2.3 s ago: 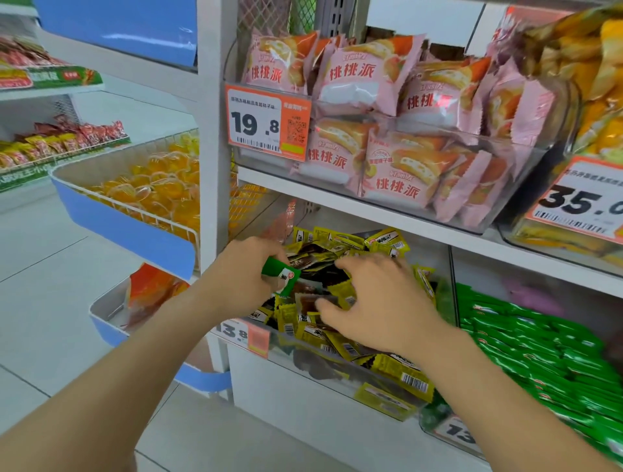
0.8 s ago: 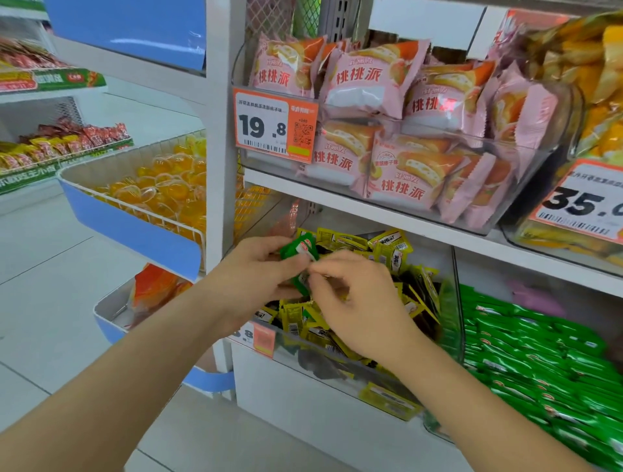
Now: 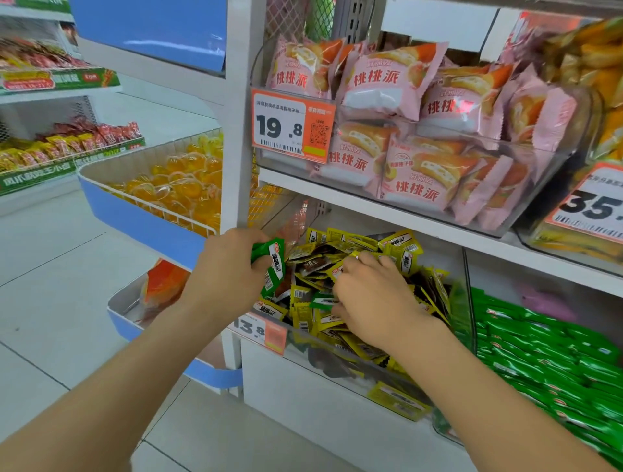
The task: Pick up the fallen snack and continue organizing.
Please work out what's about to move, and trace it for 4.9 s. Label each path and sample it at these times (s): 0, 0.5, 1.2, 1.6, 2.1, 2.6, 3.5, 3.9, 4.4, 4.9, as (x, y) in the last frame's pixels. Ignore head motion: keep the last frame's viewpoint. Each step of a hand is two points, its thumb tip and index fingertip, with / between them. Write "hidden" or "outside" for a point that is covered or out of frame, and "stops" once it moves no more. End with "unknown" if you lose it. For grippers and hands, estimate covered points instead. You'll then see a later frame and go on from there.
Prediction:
stack of green snack packets: (271, 263) (275, 240) (231, 242) (237, 248) (239, 246) (271, 234) (294, 248) (272, 240) (274, 252) (246, 232)
left hand: (267, 251)/(270, 238) (272, 230)/(279, 229) (233, 233)/(234, 220) (239, 236)/(242, 224) (240, 237)/(245, 226) (273, 227)/(278, 204) (292, 240)/(297, 216) (252, 238)/(272, 204) (265, 222)/(281, 220) (233, 222)/(242, 200)
right hand: (333, 303)/(343, 294) (289, 257)/(278, 248) (268, 317)/(280, 297) (276, 325)/(270, 298) (269, 315)/(243, 293) (302, 263)/(315, 231) (297, 242)/(300, 223) (290, 238)/(286, 216) (280, 240)/(281, 215) (290, 236)/(280, 246)

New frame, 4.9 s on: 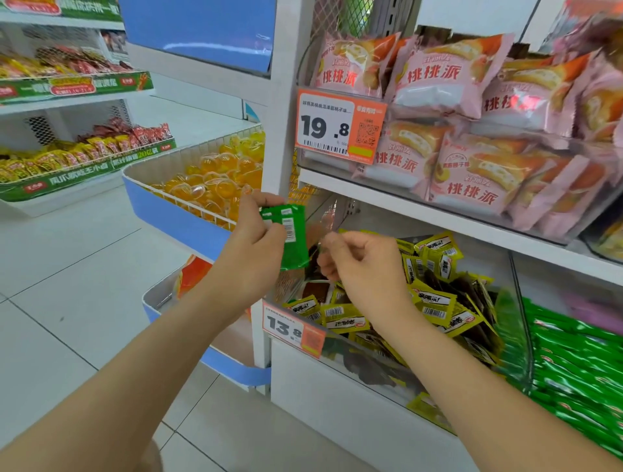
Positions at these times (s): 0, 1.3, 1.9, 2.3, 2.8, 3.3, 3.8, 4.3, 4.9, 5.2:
stack of green snack packets: (287, 234) (319, 243) (302, 250) (302, 250) (302, 253) (302, 256) (304, 250) (328, 261) (344, 282) (333, 280)
green packets with clear backs: hidden hidden hidden hidden hidden hidden (329, 294) (376, 275) (395, 279) (371, 277)
left hand: (274, 223)/(283, 201) (318, 226)/(337, 216) (288, 229)/(302, 218) (284, 228)/(297, 219) (285, 229)/(298, 221) (286, 234)/(301, 225) (286, 230)/(300, 221) (308, 243)/(328, 231) (331, 258)/(343, 254) (328, 255)/(349, 260)
right hand: (330, 238)/(319, 248) (337, 262)/(332, 248) (329, 315)/(323, 298) (311, 298)/(311, 271) (352, 358)/(315, 306) (339, 329)/(318, 309) (321, 307)/(334, 293) (384, 256)/(387, 239) (411, 250)/(412, 232) (365, 307)/(358, 297)

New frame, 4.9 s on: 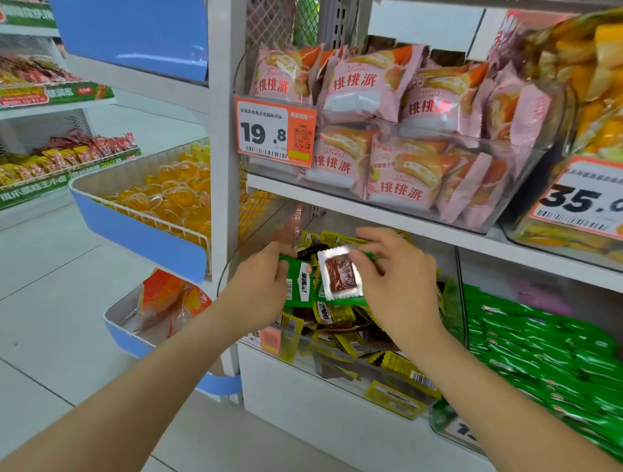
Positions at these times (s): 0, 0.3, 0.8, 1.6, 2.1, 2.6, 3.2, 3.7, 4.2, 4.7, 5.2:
stack of green snack packets: (298, 282) (286, 281) (293, 275) (358, 275) (456, 304) (608, 370) outside outside outside hidden hidden
green packets with clear backs: (342, 275) (317, 275) hidden hidden hidden hidden hidden hidden hidden hidden hidden
left hand: (283, 260)/(295, 255) (279, 257)/(300, 260) (291, 258)/(304, 251) (334, 248)/(355, 240) (444, 301)/(480, 274) (583, 360)/(580, 302) outside/(588, 436) outside/(595, 463) (578, 460)/(608, 436) (473, 337)/(464, 341) (298, 329)/(304, 290)
right hand: (355, 247)/(356, 230) (312, 304)/(306, 296) (322, 282)/(324, 263) (394, 262)/(387, 259) (483, 286)/(461, 285) outside/(596, 361) outside outside outside (504, 352)/(472, 344) (322, 325)/(320, 293)

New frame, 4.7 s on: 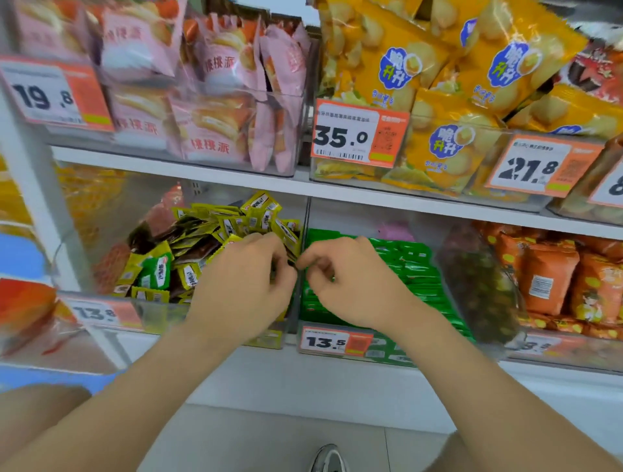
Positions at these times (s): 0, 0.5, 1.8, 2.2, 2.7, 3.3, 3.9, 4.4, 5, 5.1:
small bunch of green snack packets: (156, 272) (165, 274) (114, 237) (108, 242) (95, 203) (140, 235) (165, 242) (152, 234) (139, 226) (140, 226)
clear-backed brown snack packet: hidden hidden hidden (150, 281) (151, 230) hidden hidden hidden hidden hidden
left hand: (288, 263)/(282, 268) (164, 300)/(170, 263) (88, 248)/(81, 234) (78, 254)/(74, 234) (76, 207)/(66, 211) (129, 235)/(115, 241) (168, 265)/(167, 253) (131, 271)/(138, 233) (155, 265)/(148, 239) (156, 273)/(149, 239)
right hand: (319, 270)/(297, 270) (174, 287)/(173, 259) (168, 338)/(147, 274) (163, 295)/(156, 266) (156, 255)/(164, 244) (180, 289)/(188, 268) (193, 265)/(206, 228) (217, 299)/(225, 284) (205, 234)/(210, 236) (203, 237)/(207, 239)

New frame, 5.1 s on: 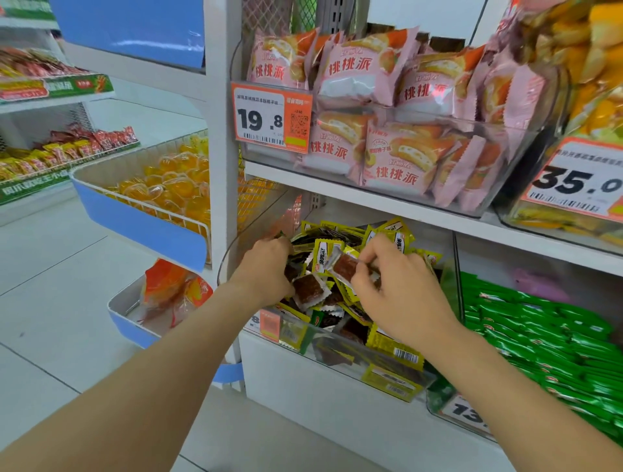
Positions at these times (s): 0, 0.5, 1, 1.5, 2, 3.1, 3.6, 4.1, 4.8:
small bunch of green snack packets: (285, 238) (302, 242) (360, 262) (479, 297) outside outside outside hidden hidden
clear-backed brown snack packet: (345, 266) (355, 251) hidden hidden hidden hidden hidden hidden hidden
left hand: (291, 286)/(288, 251) (300, 260)/(304, 235) (330, 253)/(339, 225) (458, 305)/(462, 279) (598, 418)/(609, 414) outside outside (359, 295)/(373, 298) (275, 264)/(279, 242)
right hand: (359, 265)/(364, 268) (370, 251)/(376, 259) (373, 279)/(393, 246) (482, 309)/(472, 267) outside outside outside (474, 323)/(447, 316) (322, 325)/(307, 281)

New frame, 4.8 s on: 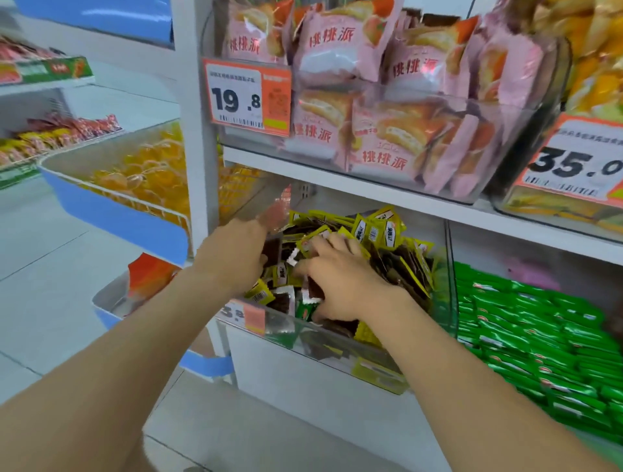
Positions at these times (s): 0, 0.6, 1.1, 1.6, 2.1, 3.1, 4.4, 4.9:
handful of green snack packets: hidden hidden (302, 264) (293, 275) (283, 287) (304, 243) (416, 274) (497, 298)
left hand: (261, 256)/(264, 233) (283, 284)/(284, 282) (270, 278)/(285, 261) (270, 253)/(282, 271) (283, 290)/(291, 277) (261, 243)/(268, 250) (405, 280)/(431, 241) (476, 286)/(461, 251)
right hand: (310, 318)/(295, 273) (307, 261)/(308, 270) (347, 256)/(340, 256) (295, 310)/(314, 279) (299, 299)/(293, 278) (338, 222)/(333, 221) (422, 280)/(422, 245) (514, 309)/(509, 283)

